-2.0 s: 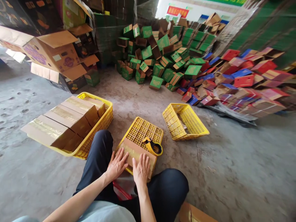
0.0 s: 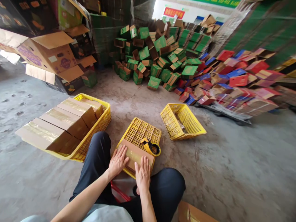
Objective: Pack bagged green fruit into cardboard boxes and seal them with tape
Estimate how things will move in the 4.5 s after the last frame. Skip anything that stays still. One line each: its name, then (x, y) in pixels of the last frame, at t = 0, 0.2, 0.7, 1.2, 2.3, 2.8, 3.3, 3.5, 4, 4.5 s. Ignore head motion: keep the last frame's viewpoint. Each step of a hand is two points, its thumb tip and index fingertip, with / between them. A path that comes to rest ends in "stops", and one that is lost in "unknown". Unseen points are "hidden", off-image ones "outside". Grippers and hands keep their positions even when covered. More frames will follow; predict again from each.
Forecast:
taped brown cardboard box: (135, 158) (135, 159) (134, 158) (135, 160) (134, 159) (136, 159) (138, 162) (145, 164) (140, 162) (141, 163)
left hand: (127, 157)/(127, 148) (125, 153)/(125, 144) (131, 162)/(134, 154) (127, 155)/(127, 146) (130, 162)/(131, 153) (131, 159)/(132, 150) unknown
right hand: (135, 163)/(143, 157) (139, 165)/(147, 159) (134, 166)/(141, 159) (141, 168)/(151, 163) (132, 164)/(134, 156) (144, 165)/(151, 161) (156, 166)/(155, 161) (156, 168)/(158, 157) (133, 164)/(133, 152) (142, 172)/(146, 159)

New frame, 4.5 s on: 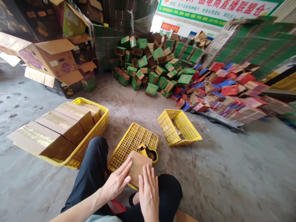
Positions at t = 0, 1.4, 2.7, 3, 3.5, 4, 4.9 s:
left hand: (130, 178)/(132, 162) (133, 179)/(135, 161) (129, 184)/(134, 172) (131, 184)/(135, 172) (130, 182)/(133, 172) stops
right hand: (139, 179)/(144, 165) (137, 173)/(140, 162) (134, 184)/(136, 169) (145, 174)/(142, 163) (144, 170)/(139, 158) (144, 172)/(139, 160) (147, 168)/(144, 158)

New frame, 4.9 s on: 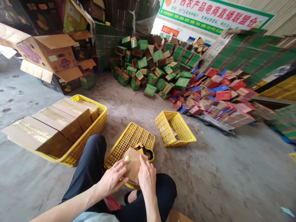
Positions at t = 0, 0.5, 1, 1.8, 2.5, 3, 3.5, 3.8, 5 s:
left hand: (128, 177)/(131, 169) (128, 178)/(132, 168) (127, 177)/(131, 169) (127, 177)/(132, 166) (127, 178)/(131, 167) (127, 178)/(131, 169) (131, 181)/(135, 163) (132, 176)/(135, 159) (128, 183)/(135, 172)
right hand: (144, 165)/(141, 155) (135, 167)/(131, 154) (134, 160)/(132, 148) (137, 161)/(137, 152) (138, 162)/(135, 153) (137, 168)/(135, 158) (135, 176)/(135, 165) (135, 184)/(136, 171) (128, 177)/(133, 165)

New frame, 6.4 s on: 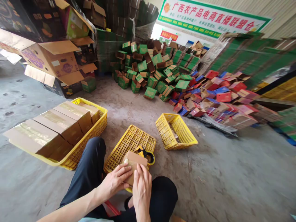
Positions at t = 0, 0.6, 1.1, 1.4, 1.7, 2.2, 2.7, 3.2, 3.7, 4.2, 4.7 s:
left hand: (130, 187)/(134, 171) (130, 186)/(134, 172) (129, 185)/(134, 172) (128, 185)/(132, 169) (127, 185)/(126, 163) (127, 184)/(131, 167) (125, 182)/(130, 166) (125, 182)/(131, 165) (128, 184)/(131, 166) (127, 183)/(127, 163) (125, 184)/(125, 164)
right hand: (136, 173)/(138, 164) (135, 177)/(140, 166) (133, 173)/(136, 163) (136, 181)/(143, 169) (127, 184)/(137, 171) (129, 188)/(134, 174) (139, 190)/(144, 178) (136, 188)/(144, 176) (139, 188)/(145, 177) (145, 188)/(147, 177) (125, 176)/(129, 163)

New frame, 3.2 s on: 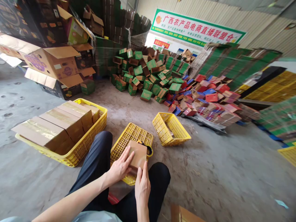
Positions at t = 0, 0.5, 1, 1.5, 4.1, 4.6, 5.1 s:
taped brown cardboard box: (136, 157) (137, 156) (138, 157) (138, 155) (134, 163) stops
left hand: (129, 167)/(134, 152) (132, 168)/(134, 151) (131, 165)/(131, 149) (130, 166)/(129, 150) (127, 159)/(122, 149) (133, 175)/(134, 158) (124, 164)/(126, 152)
right hand: (139, 169)/(145, 161) (141, 169)/(146, 162) (146, 170)/(147, 163) (129, 159)/(132, 149) (143, 173)/(147, 169) (134, 166)/(137, 161) (135, 168)/(138, 164)

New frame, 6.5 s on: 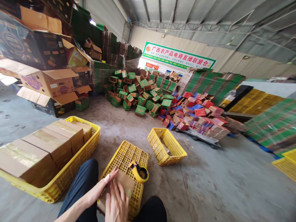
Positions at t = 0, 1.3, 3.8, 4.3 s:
taped brown cardboard box: (118, 192) (120, 194) (124, 194) (125, 193)
right hand: (109, 193)/(110, 180) (129, 185)/(130, 182) unknown

